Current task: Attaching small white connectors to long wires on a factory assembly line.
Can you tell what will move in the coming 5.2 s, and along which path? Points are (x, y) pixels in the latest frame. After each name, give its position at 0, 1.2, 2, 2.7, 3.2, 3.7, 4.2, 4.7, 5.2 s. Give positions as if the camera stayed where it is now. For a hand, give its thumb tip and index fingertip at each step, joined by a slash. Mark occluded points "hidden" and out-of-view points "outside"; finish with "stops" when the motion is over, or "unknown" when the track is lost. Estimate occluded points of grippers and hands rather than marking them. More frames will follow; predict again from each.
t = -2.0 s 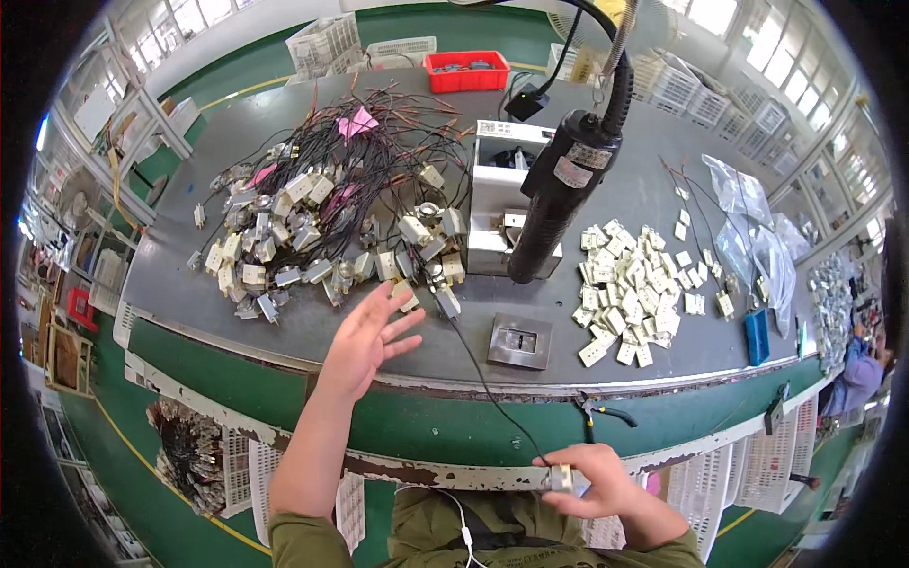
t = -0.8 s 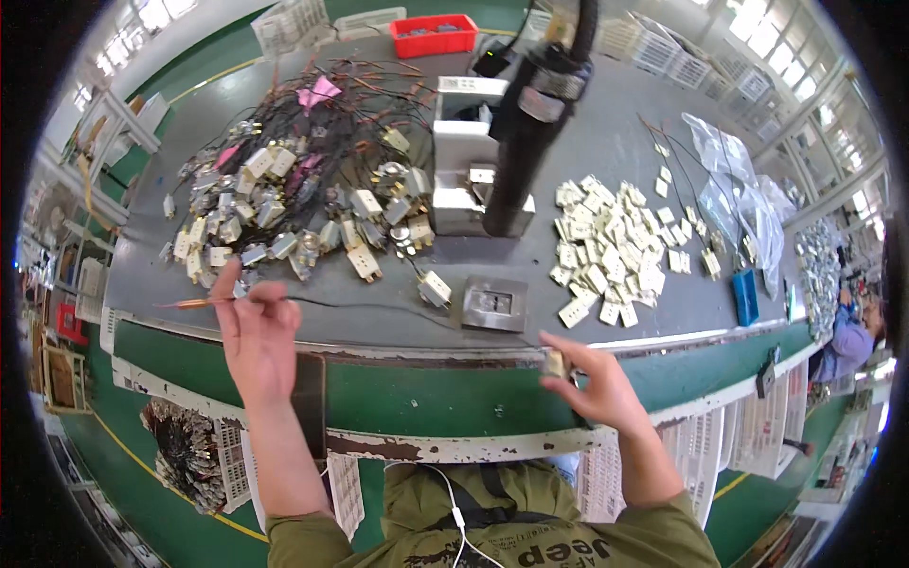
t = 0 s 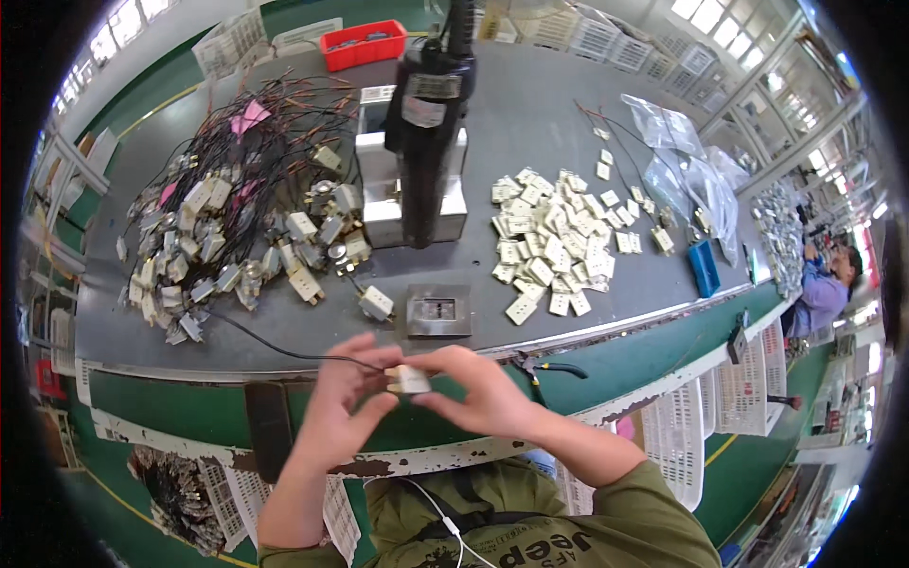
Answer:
white and metal thermostat with long black wire: (376, 304) (376, 304) (376, 304) (376, 304) (376, 304) (376, 317) (498, 460) (515, 360) (472, 349)
left hand: (393, 398)/(372, 334) (391, 401)/(379, 370) (247, 516)/(251, 508) (220, 334)/(199, 317) (305, 289)/(281, 252) (287, 306)/(276, 271) (285, 305)/(295, 267) (194, 303)/(197, 276) (239, 360)/(248, 311)
right hand: (424, 397)/(413, 358) (418, 402)/(401, 363) (571, 278)/(585, 238) (519, 314)/(523, 272) (455, 365)/(439, 337) (375, 322)/(358, 287) (480, 471)/(467, 445) (517, 375)/(500, 364) (472, 369)/(460, 331)

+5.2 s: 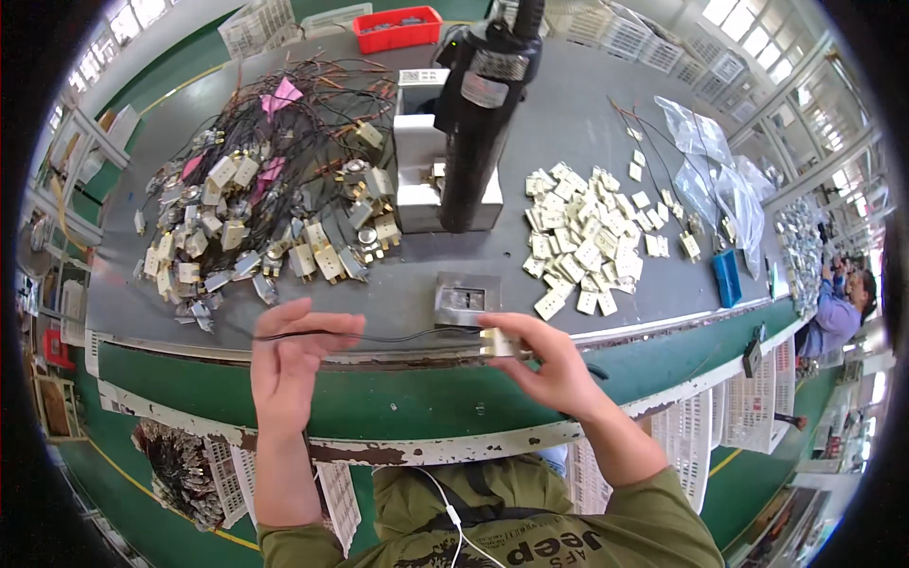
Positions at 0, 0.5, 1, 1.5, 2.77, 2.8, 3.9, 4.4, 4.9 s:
white and metal thermostat with long black wire: (498, 342) (442, 363) (427, 365) (248, 353) hidden hidden hidden hidden hidden
white and metal thermostat with long black wire: (301, 260) (301, 260) (301, 260) (301, 260) (295, 262) (300, 259) hidden (542, 427) (536, 362)
left hand: (260, 340)/(272, 290) (431, 378)/(407, 320) (426, 385)/(414, 332) (242, 360)/(209, 334) (318, 275)/(297, 246) (323, 270)/(303, 240) (272, 228)/(267, 203) (252, 325)/(296, 275) (259, 310)/(265, 280)
right hand: (497, 362)/(488, 322) (446, 388)/(439, 344) (445, 386)/(434, 349) (589, 268)/(598, 242) (517, 326)/(519, 279) (512, 329)/(513, 282) (456, 480)/(442, 468) (525, 439)/(503, 403) (521, 378)/(518, 335)

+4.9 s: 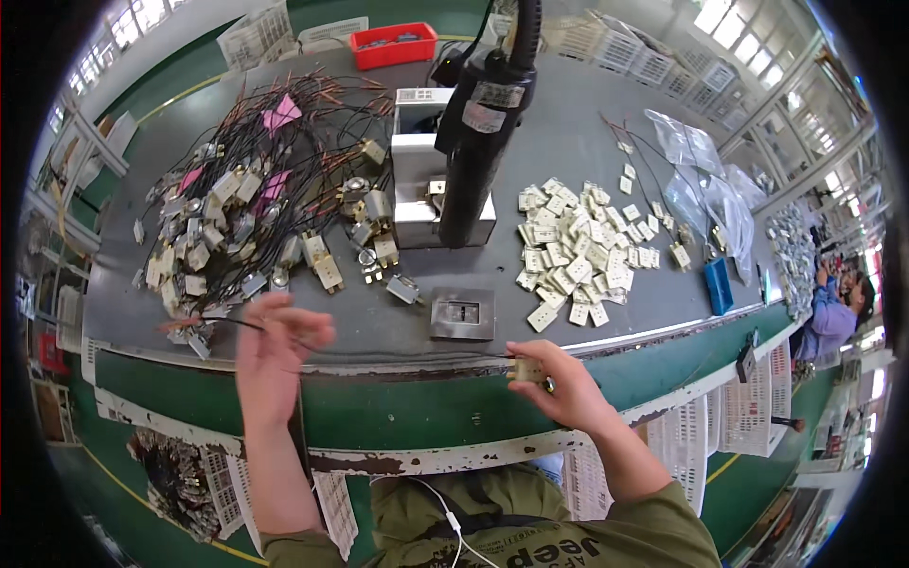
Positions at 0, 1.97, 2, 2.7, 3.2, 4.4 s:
white and metal thermostat with long black wire: (528, 371) (177, 457) (188, 472) hidden hidden hidden
white and metal thermostat with long black wire: (403, 290) (403, 290) (403, 290) (403, 290) (405, 320) (476, 457)
left hand: (261, 321)/(267, 292) (175, 459)/(169, 454) (180, 469)/(177, 464) (271, 317)/(258, 298) (391, 324)/(392, 305) (288, 280)/(329, 259)
right hand: (516, 388)/(512, 347) (622, 259)/(643, 234) (624, 263)/(648, 235) (511, 336)/(505, 302) (413, 327)/(404, 279) (470, 461)/(462, 429)

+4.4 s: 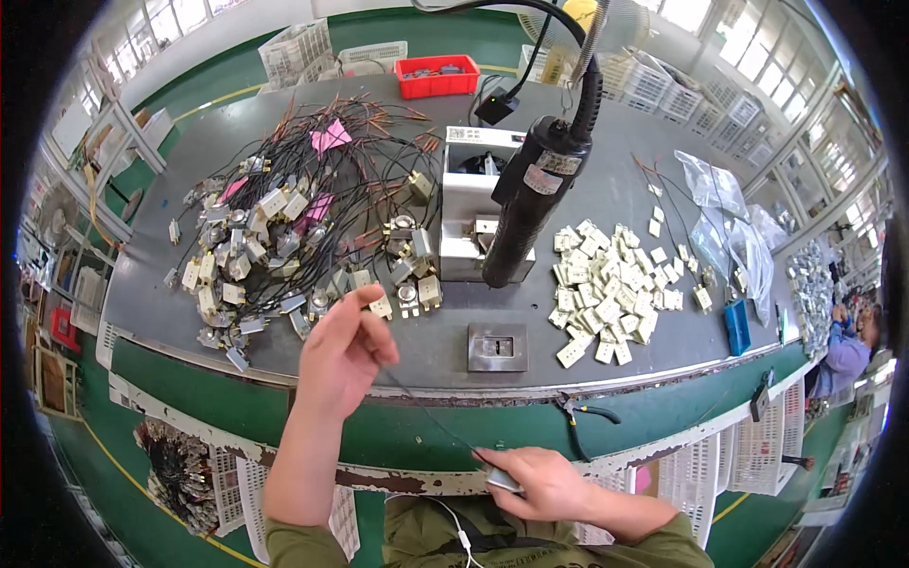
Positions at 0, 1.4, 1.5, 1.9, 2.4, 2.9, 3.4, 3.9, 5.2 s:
white and metal thermostat with long black wire: (503, 480) (457, 406) (456, 405) (450, 407) (194, 406) (284, 489) hidden hidden hidden
left hand: (339, 303)/(379, 287) (465, 429)/(438, 357) (466, 427)/(438, 352) (458, 428)/(440, 371) (189, 421)/(161, 407) (279, 500)/(291, 492) (267, 359)/(248, 335) (437, 333)/(428, 281) (224, 333)/(263, 306)
right hand: (493, 485)/(488, 454) (477, 428)/(459, 386) (476, 425)/(459, 383) (469, 423)/(457, 389) (633, 307)/(655, 274) (619, 334)/(631, 303) (545, 390)/(547, 413) (515, 400)/(505, 380) (534, 422)/(517, 395)

